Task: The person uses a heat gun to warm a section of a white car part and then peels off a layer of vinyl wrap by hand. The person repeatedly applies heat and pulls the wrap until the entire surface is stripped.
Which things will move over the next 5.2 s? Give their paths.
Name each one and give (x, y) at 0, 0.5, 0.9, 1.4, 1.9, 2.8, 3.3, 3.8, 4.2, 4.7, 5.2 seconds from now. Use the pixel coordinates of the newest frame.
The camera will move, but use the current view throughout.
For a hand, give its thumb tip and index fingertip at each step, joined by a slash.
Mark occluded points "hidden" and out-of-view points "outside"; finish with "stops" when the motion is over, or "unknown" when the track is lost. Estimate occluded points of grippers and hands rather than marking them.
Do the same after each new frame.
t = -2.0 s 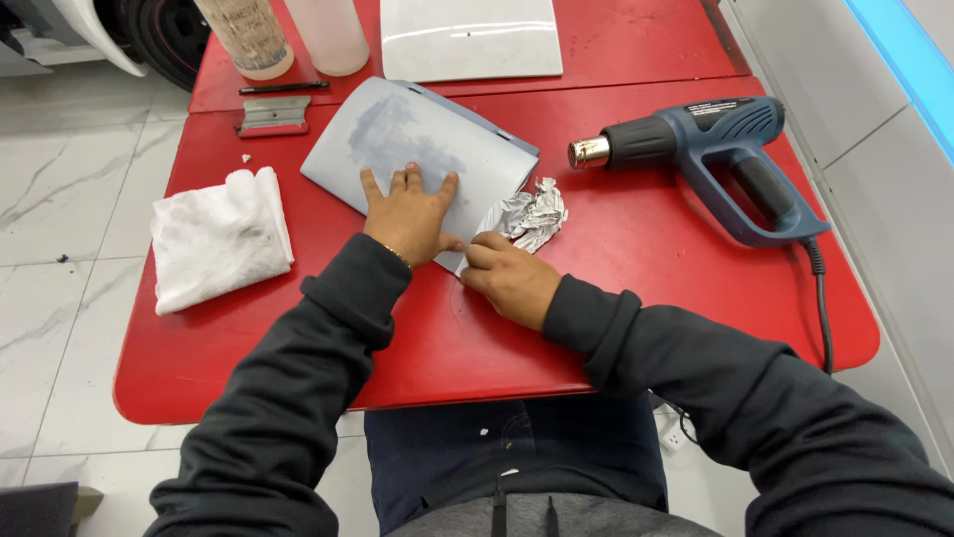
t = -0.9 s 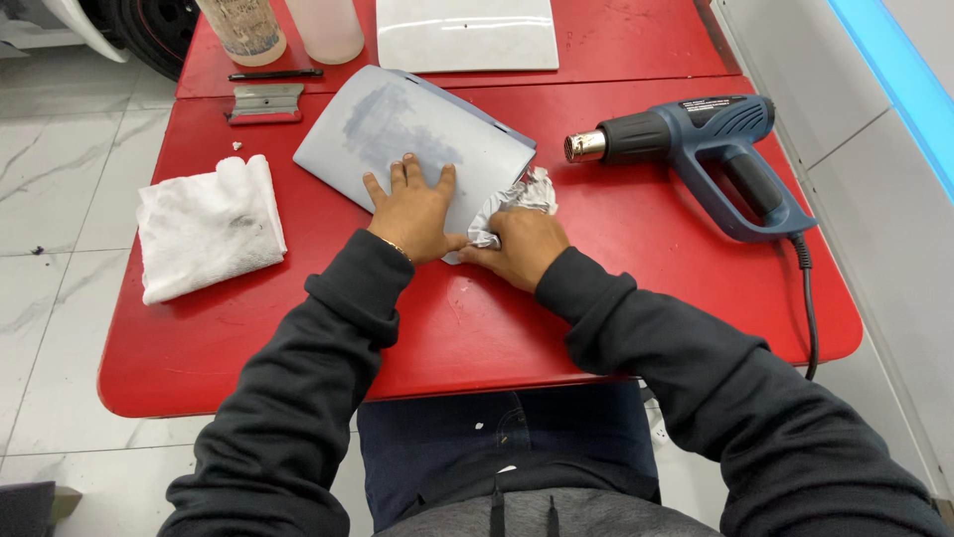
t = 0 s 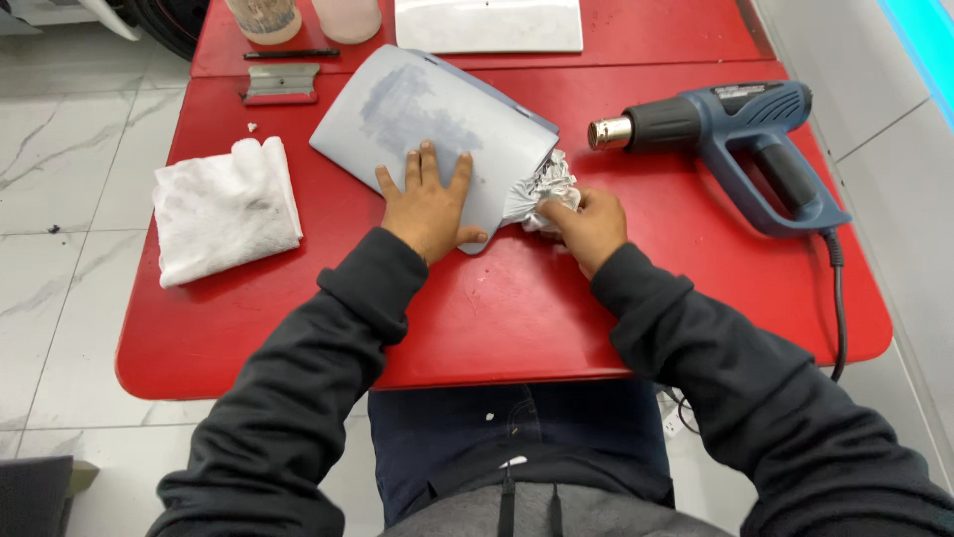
gray curved car panel: (432, 131) (440, 129) (442, 129) (442, 129) (455, 129) stops
crumpled white vinyl wrap: (544, 194) (539, 187) (537, 197) (553, 195) (554, 209) (551, 216) (571, 223) (542, 245) (540, 247) (565, 243) (593, 242)
left hand: (485, 237)/(465, 159) (517, 246)/(494, 166) (509, 234)/(494, 166) (506, 236)/(495, 168) (558, 231)/(553, 131) (528, 209)/(553, 133) (529, 208)/(552, 133) (508, 202)/(550, 136) (532, 214)/(553, 136) (528, 211)/(550, 137) (515, 222)/(545, 150)
right hand: (538, 211)/(549, 207) (496, 220)/(537, 220) (526, 211)/(543, 220) (553, 205)/(570, 214) (528, 181)/(549, 196) (558, 216)/(564, 222) (587, 226)/(617, 236) (511, 219)/(530, 219) (525, 209)/(539, 211) (561, 213)/(567, 217) (593, 210)/(596, 214)

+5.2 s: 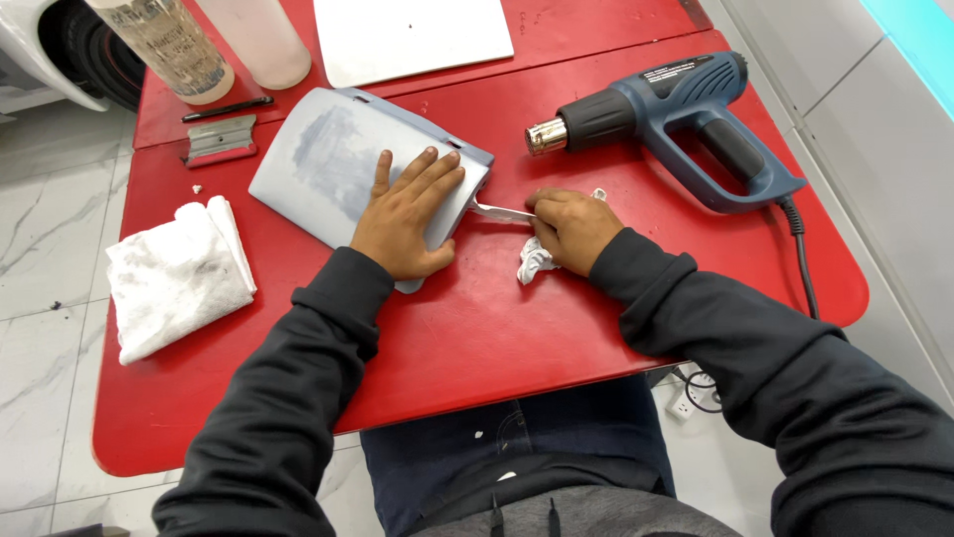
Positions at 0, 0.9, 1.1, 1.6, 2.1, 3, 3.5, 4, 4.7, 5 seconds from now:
gray curved car panel: (371, 172) (370, 173) (362, 170) (363, 151) (347, 125) (371, 182) (358, 184) (358, 184) (358, 184) (370, 190)
crumpled white vinyl wrap: (537, 251) (537, 269) (517, 259) (468, 236) (469, 226) (551, 202) (511, 201) (440, 186) (569, 52) (588, 4)
left hand: (450, 245)/(465, 169) (463, 228)/(444, 155) (448, 209)/(438, 148) (401, 163)/(396, 106) (379, 125)/(374, 72) (475, 218)/(460, 163) (483, 174)/(497, 133) (435, 132)/(468, 154) (309, 140)/(305, 140) (300, 158)/(276, 141)
right hand: (530, 219)/(536, 221) (475, 226)/(483, 201) (465, 203)/(469, 198) (460, 168)/(463, 168) (487, 216)/(483, 199) (580, 213)/(576, 187) (499, 182)/(516, 183) (430, 223)/(424, 134) (565, 80)/(573, 42) (579, 19)/outside

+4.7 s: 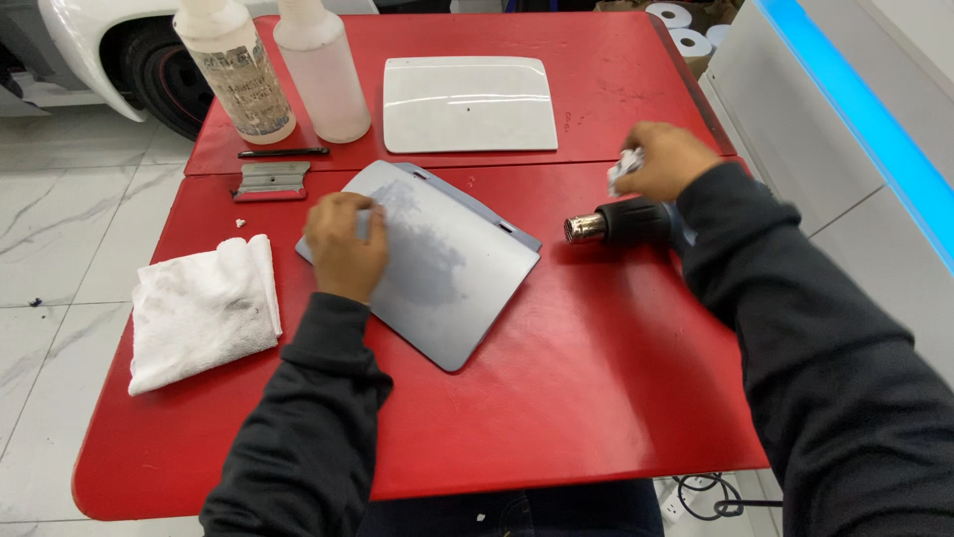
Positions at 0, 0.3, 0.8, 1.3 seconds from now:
gray curved car panel: (422, 260) (425, 261) (424, 296) (422, 293)
crumpled white vinyl wrap: (626, 167) (644, 127) (612, 111) (612, 111)
left hand: (375, 205)/(371, 205) (358, 217)/(337, 197) (344, 217)/(335, 261) (348, 248)/(328, 260)
right hand: (617, 188)/(627, 156) (633, 137)/(677, 92) (502, 296)/(526, 276) (509, 297)/(536, 249)

